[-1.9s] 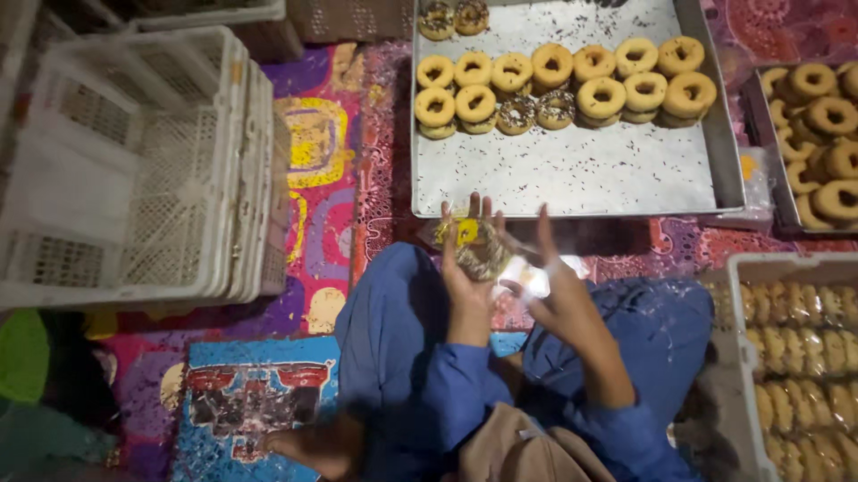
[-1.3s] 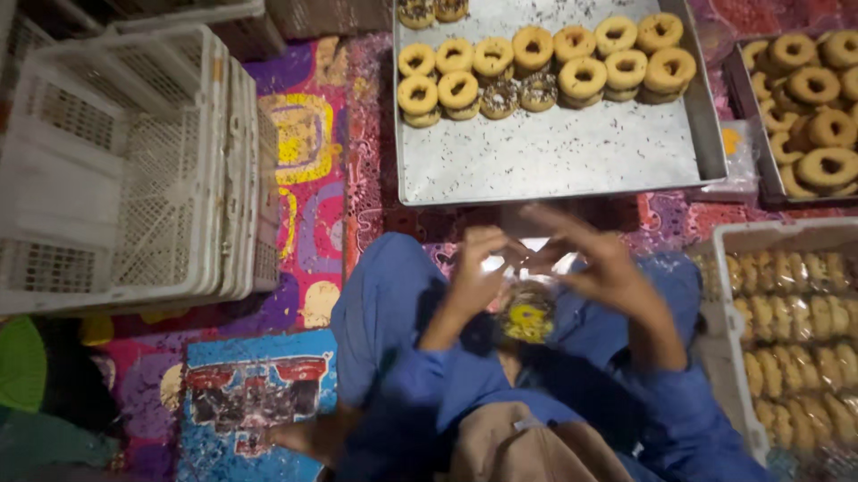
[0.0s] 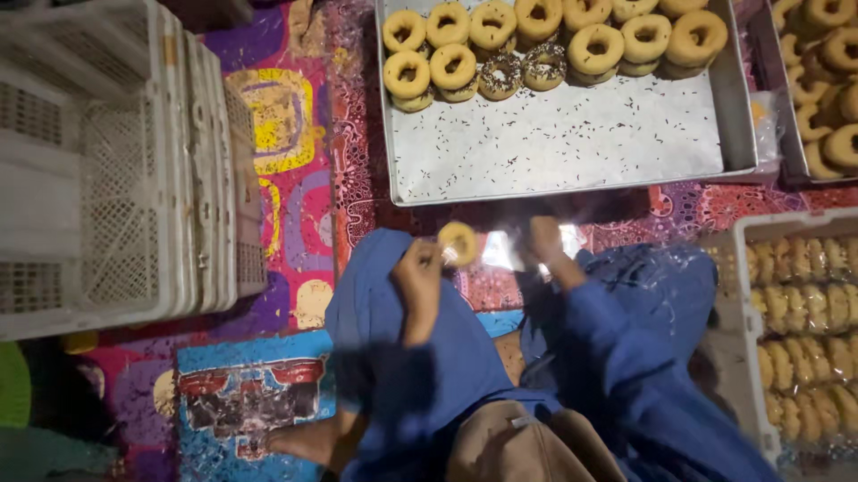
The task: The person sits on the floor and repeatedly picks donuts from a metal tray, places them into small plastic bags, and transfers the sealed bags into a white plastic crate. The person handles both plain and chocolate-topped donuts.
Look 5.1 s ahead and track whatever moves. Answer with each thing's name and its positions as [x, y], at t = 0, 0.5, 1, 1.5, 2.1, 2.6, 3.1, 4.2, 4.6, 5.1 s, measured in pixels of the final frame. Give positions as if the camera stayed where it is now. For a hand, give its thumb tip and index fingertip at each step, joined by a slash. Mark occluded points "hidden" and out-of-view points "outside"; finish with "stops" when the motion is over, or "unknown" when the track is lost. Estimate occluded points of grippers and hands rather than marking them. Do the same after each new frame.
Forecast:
chocolate-sprinkled donut: [595, 48] [595, 48] [595, 48] [558, 162] [501, 216] [507, 236] hidden [459, 264] [446, 292] [461, 238]
clear plastic bag with yellow label: hidden [529, 246] [433, 190] [442, 186] [474, 207] [500, 245] [503, 246] [462, 255] [446, 292] [461, 238]
left hand: [436, 242]/[432, 247] [561, 247]/[563, 258] [412, 176]/[418, 174] [408, 189]/[432, 170] [481, 214]/[469, 145] [498, 231]/[514, 168] [466, 224]/[466, 201] [438, 212]/[437, 213] [429, 281]/[422, 289] [521, 238]/[507, 228]
right hand: [509, 213]/[527, 194] [559, 283]/[544, 266] [528, 157]/[529, 128] [563, 175]/[609, 109] [502, 242]/[578, 174] [516, 255]/[605, 186] [520, 251]/[508, 186] [497, 233]/[491, 217] [476, 277]/[481, 281] [532, 248]/[524, 237]

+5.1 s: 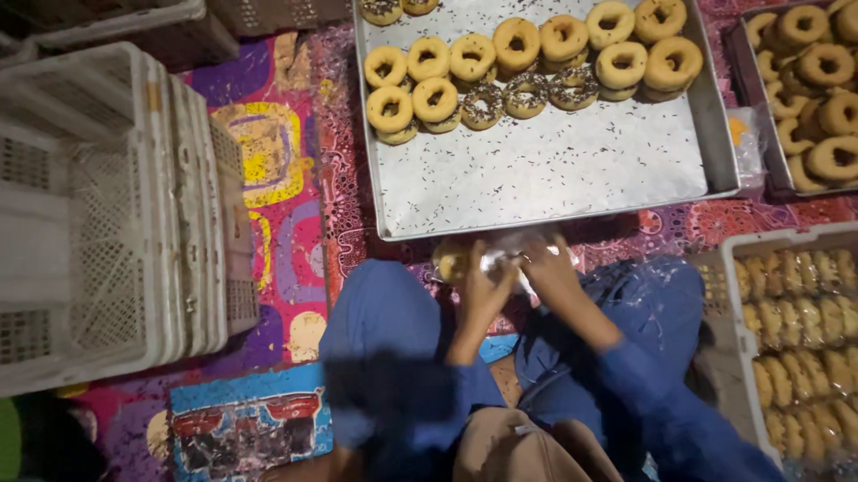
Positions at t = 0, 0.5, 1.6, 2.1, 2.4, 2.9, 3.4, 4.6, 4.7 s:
chocolate-sprinkled donut: [621, 63] [621, 63] [518, 285] [479, 316] [455, 335] [427, 321] [456, 262] hidden hidden
clear plastic bag with yellow label: [503, 261] [454, 221] [494, 268] [545, 306] [455, 305] [428, 317] [454, 261] hidden hidden
left hand: [513, 259]/[498, 248] [432, 206]/[442, 199] [464, 242]/[440, 221] [538, 327]/[537, 317] [440, 287]/[435, 278] [411, 307]/[406, 314] [462, 241]/[445, 250] [484, 296]/[503, 302] [459, 291]/[474, 292]
right hand: [525, 267]/[517, 256] [527, 209]/[518, 172] [514, 275]/[525, 217] [549, 326]/[554, 311] [584, 270]/[586, 244] [448, 300]/[446, 307] [444, 249]/[481, 243] [704, 448]/[743, 438] [726, 456]/[756, 452]

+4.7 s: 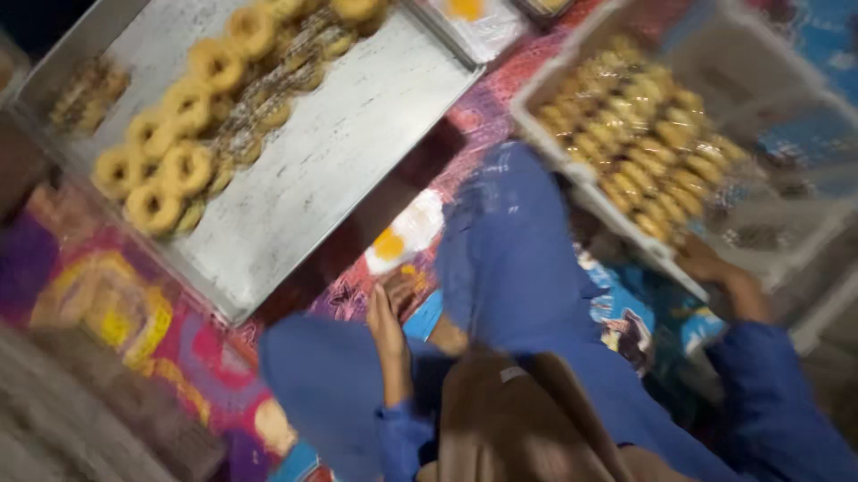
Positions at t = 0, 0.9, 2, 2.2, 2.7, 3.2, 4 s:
chocolate-sprinkled donut: [355, 4] [355, 4] outside outside [364, 251] [314, 255] hidden
clear plastic bag with yellow label: hidden [413, 227] [298, 273] [305, 275] [370, 230] [339, 231] [401, 298]
left hand: [377, 287]/[392, 276] [373, 254]/[357, 248] [265, 284]/[265, 274] [280, 288]/[272, 274] [311, 245]/[312, 220] [335, 247]/[346, 201] [399, 300]/[383, 307]
right hand: [662, 245]/[682, 224] [398, 257]/[392, 253] [343, 16]/outside [355, 11]/outside [398, 258]/[405, 172] [391, 252]/[397, 187] [426, 300]/[419, 288]

